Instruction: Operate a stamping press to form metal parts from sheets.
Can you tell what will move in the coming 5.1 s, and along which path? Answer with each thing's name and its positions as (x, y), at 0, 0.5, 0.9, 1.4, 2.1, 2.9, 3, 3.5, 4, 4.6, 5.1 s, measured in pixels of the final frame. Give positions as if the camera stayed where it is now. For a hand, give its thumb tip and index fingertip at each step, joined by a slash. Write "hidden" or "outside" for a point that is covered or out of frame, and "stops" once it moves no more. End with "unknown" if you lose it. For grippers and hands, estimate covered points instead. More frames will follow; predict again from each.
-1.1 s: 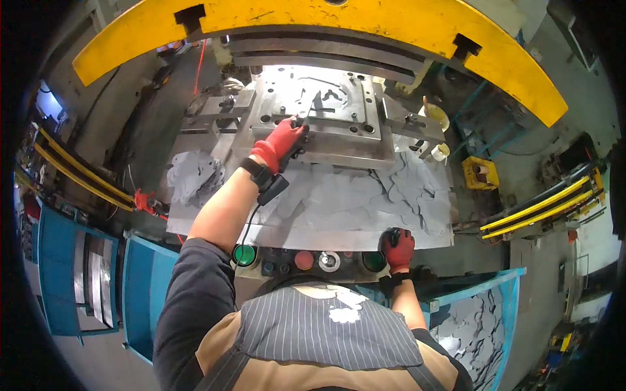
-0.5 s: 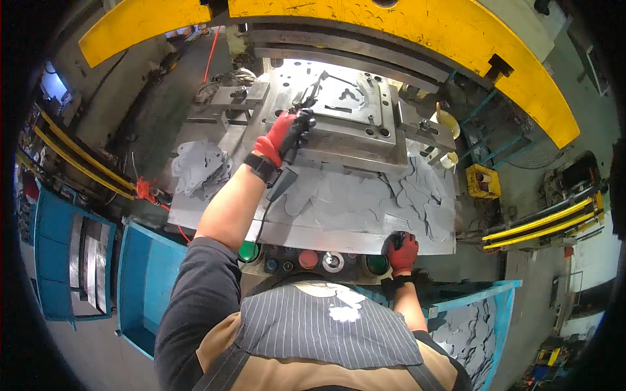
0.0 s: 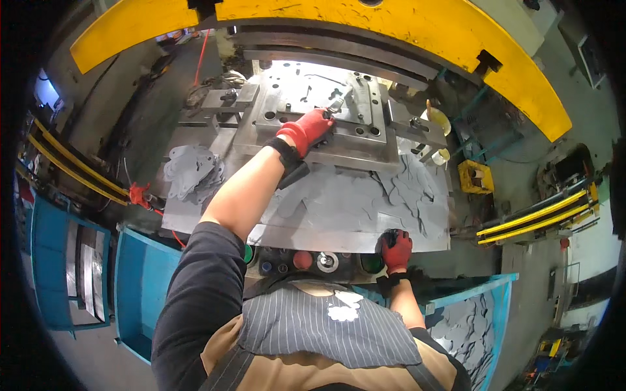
metal tongs: (336, 104) (323, 88) (210, 163) (196, 197) (233, 197) stops
stamped gray plate with cutouts: (313, 93) (296, 80) (195, 146) (194, 172) stops
flat gray sheet metal blank: hidden hidden hidden hidden (341, 204) (324, 201) (330, 203) (332, 215) (340, 182) (360, 200) (331, 91)
left hand: (330, 120)/(328, 121) (322, 107)/(320, 113) (211, 184)/(213, 185) (192, 212)/(202, 209) (248, 217)/(249, 217) (250, 217)/(250, 215) stops
right hand: (384, 239)/(396, 232) (385, 238)/(396, 230) (387, 237)/(398, 230) (392, 229)/(398, 222) (331, 227)/(337, 206) (312, 236)/(315, 215) (317, 241)/(323, 214) (346, 254)/(337, 233) (358, 204)/(352, 185) (365, 212)/(363, 196) (355, 84)/(353, 86)

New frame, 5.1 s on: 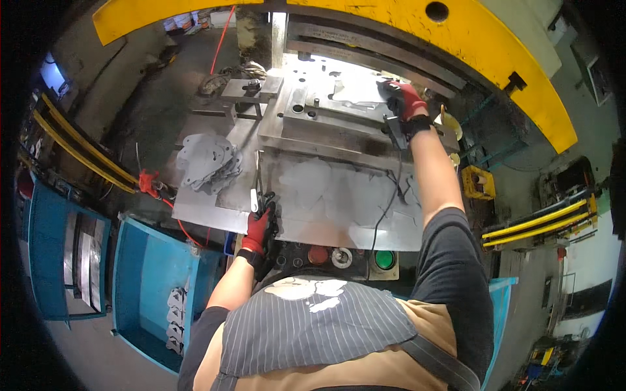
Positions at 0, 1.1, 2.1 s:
flat gray sheet metal blank: (359, 91) (341, 93) (351, 89)
left hand: (272, 207)/(274, 207) (274, 208)/(277, 203) (244, 246)/(243, 244)
right hand: (387, 87)/(385, 89) (349, 95)/(349, 88) (392, 265)/(388, 260)

